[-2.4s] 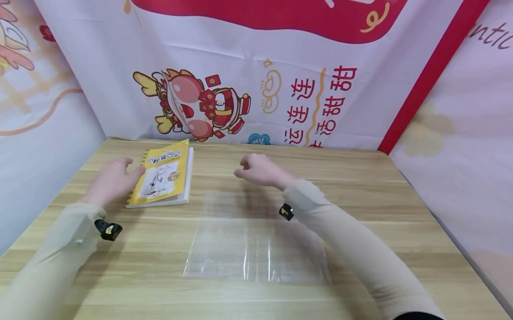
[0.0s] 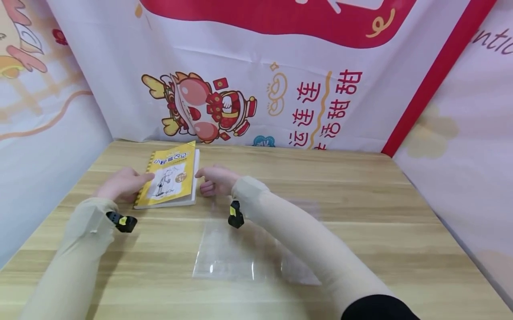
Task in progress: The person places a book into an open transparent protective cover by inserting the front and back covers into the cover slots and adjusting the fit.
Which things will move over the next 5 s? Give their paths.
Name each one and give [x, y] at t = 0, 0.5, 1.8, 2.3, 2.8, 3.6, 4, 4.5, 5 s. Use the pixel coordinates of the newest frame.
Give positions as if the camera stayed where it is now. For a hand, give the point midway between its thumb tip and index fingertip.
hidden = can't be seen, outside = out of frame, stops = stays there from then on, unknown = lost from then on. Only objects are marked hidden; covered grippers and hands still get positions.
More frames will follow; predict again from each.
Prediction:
left hand: [147, 182] [148, 182] [159, 185] [158, 188] [159, 189] [161, 188] [154, 184] [150, 176] [150, 175]
right hand: [198, 175] [197, 178] [196, 177] [194, 179] [192, 180] [186, 184] [185, 184] [187, 179] [193, 178]

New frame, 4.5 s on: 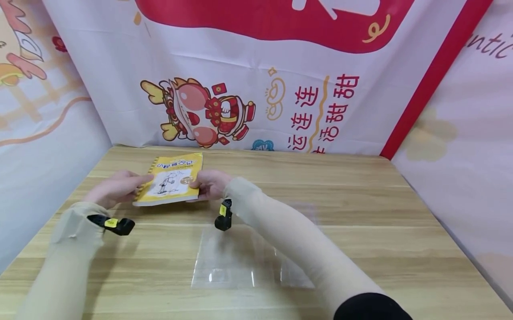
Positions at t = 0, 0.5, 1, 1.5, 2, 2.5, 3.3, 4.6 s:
yellow paperback book: [170, 179] [174, 178] [174, 174] [185, 174] [196, 173] [209, 174] [228, 183] [262, 191]
left hand: [148, 181] [149, 179] [150, 176] [159, 175] [171, 176] [183, 177] [202, 184] [235, 192]
right hand: [186, 183] [192, 183] [194, 183] [204, 182] [215, 181] [226, 184] [242, 186] [275, 190]

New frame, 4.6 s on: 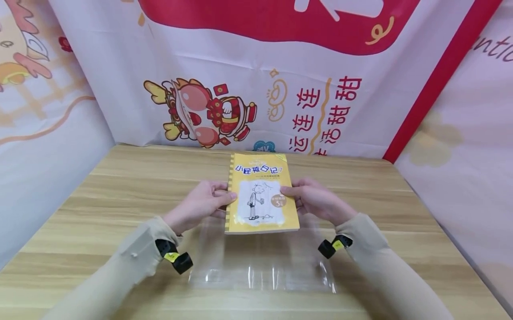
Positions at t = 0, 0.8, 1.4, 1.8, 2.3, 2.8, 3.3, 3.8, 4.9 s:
yellow paperback book: [261, 192] [280, 202] [283, 205] [290, 213] [295, 230] [296, 235] [295, 240] [294, 243] [293, 243]
left hand: [234, 193] [251, 202] [253, 205] [261, 215] [265, 233] [265, 236] [265, 240] [261, 241] [260, 239]
right hand: [274, 192] [293, 200] [295, 204] [302, 209] [310, 227] [311, 234] [309, 238] stops

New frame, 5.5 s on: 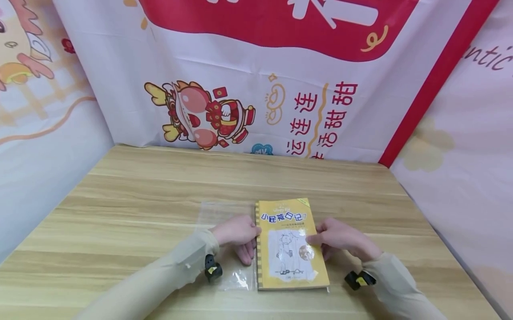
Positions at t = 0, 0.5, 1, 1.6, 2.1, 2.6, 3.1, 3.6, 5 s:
right hand: [304, 241] [302, 241] [302, 241] [305, 244] [305, 243] [307, 244] [307, 244] [308, 241] [301, 226]

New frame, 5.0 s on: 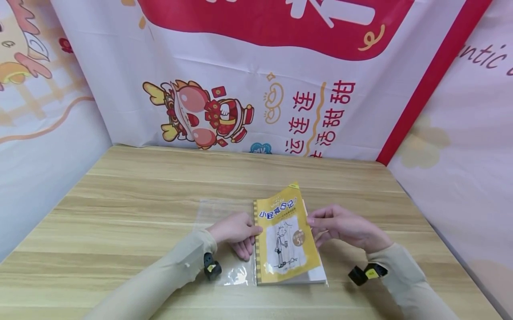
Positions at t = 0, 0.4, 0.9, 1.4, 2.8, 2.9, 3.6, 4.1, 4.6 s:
left hand: [255, 238] [255, 238] [254, 238] [254, 237] [239, 221] [236, 222] [225, 229] [222, 231] [221, 231]
right hand: [301, 224] [297, 223] [290, 219] [287, 216] [275, 218] [274, 218] [273, 215] [272, 215] [269, 214]

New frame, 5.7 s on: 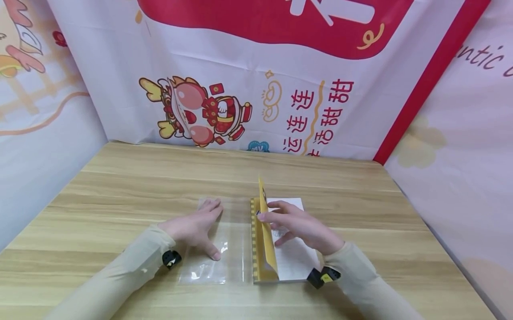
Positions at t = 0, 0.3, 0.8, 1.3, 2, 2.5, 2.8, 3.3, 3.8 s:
right hand: [259, 210] [257, 210] [248, 210] [243, 212] [236, 214] [235, 220] [235, 223] [238, 226] [240, 227]

